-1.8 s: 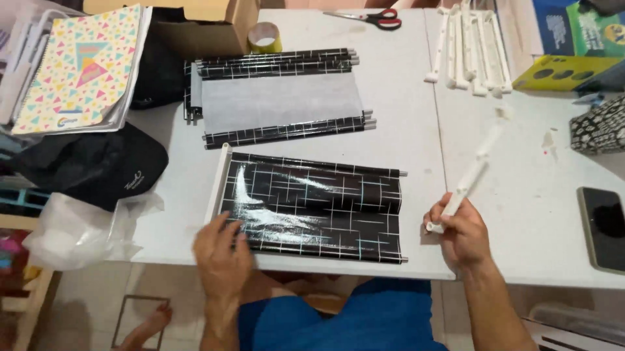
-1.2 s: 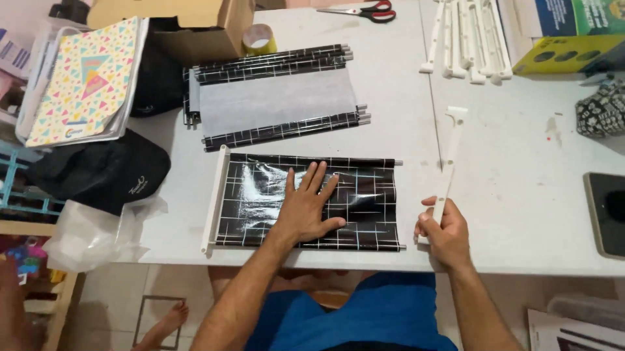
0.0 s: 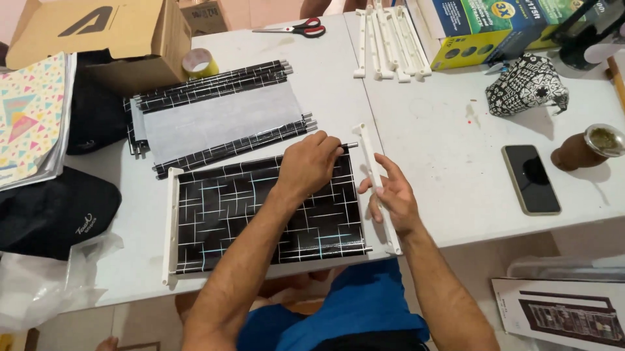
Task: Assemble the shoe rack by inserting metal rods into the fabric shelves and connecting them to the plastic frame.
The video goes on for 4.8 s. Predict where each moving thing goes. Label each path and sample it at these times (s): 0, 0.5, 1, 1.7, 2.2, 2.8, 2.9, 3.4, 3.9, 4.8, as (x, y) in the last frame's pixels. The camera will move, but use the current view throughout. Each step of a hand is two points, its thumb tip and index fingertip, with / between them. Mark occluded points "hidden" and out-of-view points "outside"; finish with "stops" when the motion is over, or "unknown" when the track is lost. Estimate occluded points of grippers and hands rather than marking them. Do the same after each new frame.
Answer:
black patterned fabric shelf with rods: (266, 214) (260, 211) (249, 219) (244, 234) (236, 244) (257, 210) (256, 218) (252, 217) (250, 220) (249, 233)
white plastic side connector: (377, 189) (383, 200) (380, 199) (390, 223) (393, 231) (350, 176) (348, 186) (347, 183) (343, 182) (339, 180)
left hand: (340, 150)/(336, 148) (343, 150)/(339, 154) (345, 150)/(339, 156) (347, 162)/(350, 169) (349, 168)/(354, 172) (321, 142)/(318, 143) (323, 150)/(321, 143) (354, 223)/(351, 225) (354, 224)/(351, 224) (367, 224)/(354, 224)
right hand: (375, 192)/(376, 156) (381, 194)/(377, 157) (376, 192)/(377, 157) (387, 172)/(382, 128) (380, 182)/(369, 139) (353, 222)/(356, 180) (354, 238)/(359, 191) (364, 242)/(364, 203) (361, 240)/(365, 210) (363, 228)/(367, 213)

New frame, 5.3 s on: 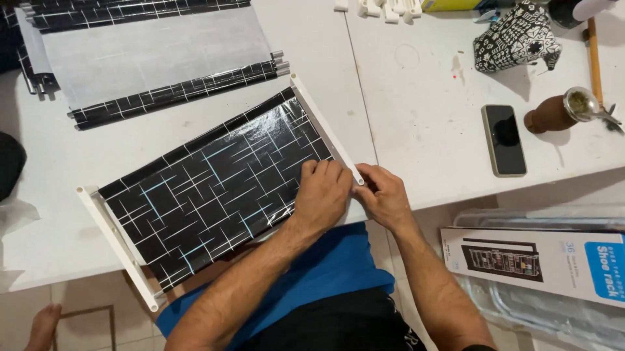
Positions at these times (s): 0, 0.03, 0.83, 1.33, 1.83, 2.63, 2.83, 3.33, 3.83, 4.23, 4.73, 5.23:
black patterned fabric shelf with rods: (223, 188) (223, 189) (229, 174) (229, 186) (229, 185) (225, 187) (225, 189) (230, 187) (234, 175) (225, 178) stops
left hand: (356, 182)/(344, 179) (355, 181)/(345, 178) (352, 178)/(347, 176) (351, 177)/(345, 178) (345, 179)/(339, 180) (342, 182)/(341, 179) (341, 182)/(342, 180) (343, 177)/(347, 172) (329, 194)/(330, 182) (349, 176)/(343, 176) stops

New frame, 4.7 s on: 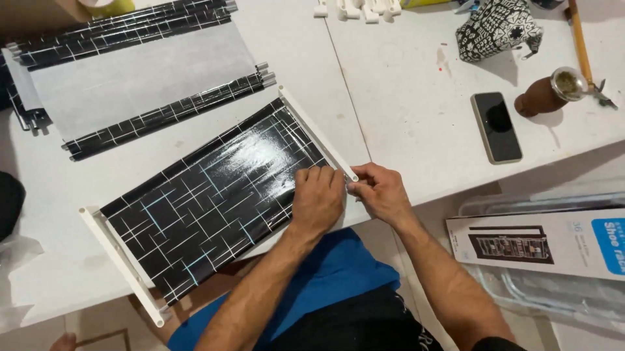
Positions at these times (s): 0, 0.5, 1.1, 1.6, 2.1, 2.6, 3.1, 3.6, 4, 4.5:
black patterned fabric shelf with rods: (225, 198) (223, 199) (225, 195) (234, 188) (215, 189) (220, 179) (226, 173) (236, 162) (232, 157) (243, 226)
white plastic side connector: (318, 133) (317, 136) (319, 136) (323, 136) (323, 136) (322, 129) (336, 134) (338, 125) (364, 103) (396, 160)
left hand: (343, 180)/(336, 181) (343, 184)/(337, 184) (341, 184)/(337, 191) (298, 222)/(281, 196) (154, 272)/(158, 235) (122, 238)/(117, 216) (99, 238)/(111, 199) (131, 229)/(97, 200) (94, 232)/(44, 198) outside/(52, 223)
right hand: (348, 187)/(348, 171) (346, 186)/(347, 174) (345, 189)/(348, 178) (367, 217)/(362, 179) (386, 99)/(365, 84) (340, 127)/(332, 108) (382, 125)/(345, 117) (354, 134)/(348, 117) (364, 129)/(384, 80) (445, 105)/(394, 93)

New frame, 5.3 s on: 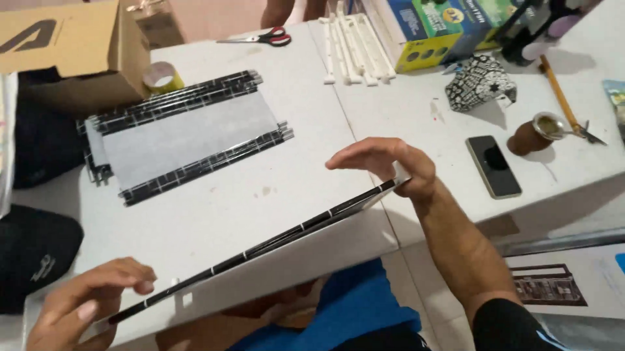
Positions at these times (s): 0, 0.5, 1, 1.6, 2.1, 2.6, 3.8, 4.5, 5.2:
black patterned fabric shelf with rods: (256, 253) (259, 253) (258, 240) (260, 226) (225, 167) (197, 120) (234, 122) (236, 124) (244, 127)
white plastic side connector: (389, 187) (386, 186) (386, 179) (398, 160) (360, 130) (331, 140) (256, 192) (257, 200) (261, 197)
left hand: (97, 298)/(138, 279) (97, 298)/(117, 260) (151, 278)/(169, 271) (145, 273)/(166, 252) (77, 235)/(84, 236) (52, 141)/(56, 143) (218, 195)/(215, 197) (221, 204)/(216, 207) (224, 203)/(219, 207)
right hand: (396, 146)/(342, 158) (407, 145)/(347, 155) (370, 165)/(351, 178) (384, 148)/(332, 169) (434, 116)/(409, 108) (336, 142)/(346, 149) (298, 148)/(302, 144) (297, 158)/(301, 156) (296, 158)/(299, 155)

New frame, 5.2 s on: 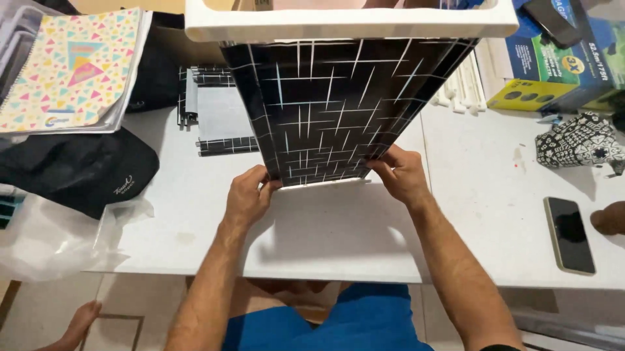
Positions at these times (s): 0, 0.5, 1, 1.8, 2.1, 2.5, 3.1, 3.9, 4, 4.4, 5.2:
black patterned fabric shelf with rods: (332, 112) (326, 113) (355, 127) (484, 64) (557, 59) (526, 71) (413, 135) (264, 121) (237, 118) (167, 76) (17, 57)
white plastic side connector: (322, 183) (317, 184) (325, 187) (381, 184) (440, 154) (429, 163) (361, 230) (280, 223) (253, 219) (120, 235) outside
left hand: (283, 178)/(276, 180) (284, 187)/(281, 181) (285, 186)/(283, 184) (261, 209)/(272, 203) (284, 222)/(287, 218) (289, 223)/(290, 219) (287, 220)/(290, 219) (288, 234)/(287, 213) (280, 226)/(276, 212) (157, 214)/(146, 210) (3, 151)/(11, 153)
right hand: (365, 157)/(368, 155) (356, 174)/(357, 170) (355, 175)/(358, 171) (441, 180)/(438, 186) (525, 155)/(515, 165) (508, 162)/(503, 155) (405, 208)/(404, 199) (345, 200)/(347, 192) (321, 201)/(336, 186) (472, 50)/outside (372, 233)/(386, 236)

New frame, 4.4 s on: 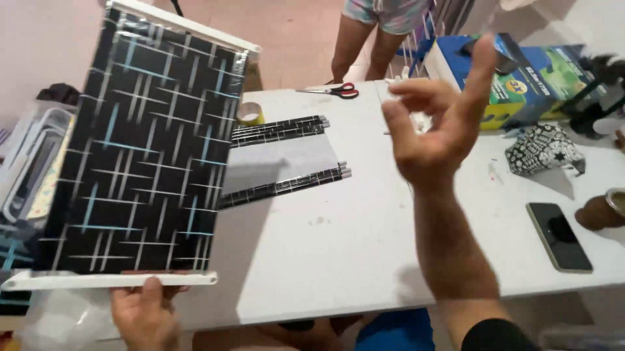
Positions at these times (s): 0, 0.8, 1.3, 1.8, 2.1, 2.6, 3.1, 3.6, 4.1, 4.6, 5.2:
black patterned fabric shelf with rods: (151, 146) (53, 145) (78, 170) (88, 175) (83, 171) stops
white plastic side connector: (112, 281) outside (11, 254) (34, 269) (30, 260) stops
fabric shelf with grey underside and rods: (278, 161) (278, 161) (278, 161) (278, 161) (278, 161) (278, 161) (278, 161) (278, 161) (278, 161) (278, 161) (245, 184)
left hand: (152, 273)/(142, 270) (17, 232)/(23, 232) (17, 236)/(29, 236) (46, 244)/(34, 249) (253, 294)/(245, 275) (272, 286)/(271, 278) (275, 282)/(273, 273) (265, 294)/(262, 285) (266, 295)/(263, 285) (271, 291)/(271, 285) (270, 294)/(272, 289)
right hand: (388, 98)/(479, 52) (315, 245)/(317, 241) (438, 202)/(483, 160) (543, 194)/(613, 178) (525, 178)/(529, 161) (395, 215)/(388, 206) (397, 199)/(360, 174) (503, 148)/(541, 137) (358, 225)/(368, 185) (343, 162)/(352, 159) (335, 166)/(337, 160)

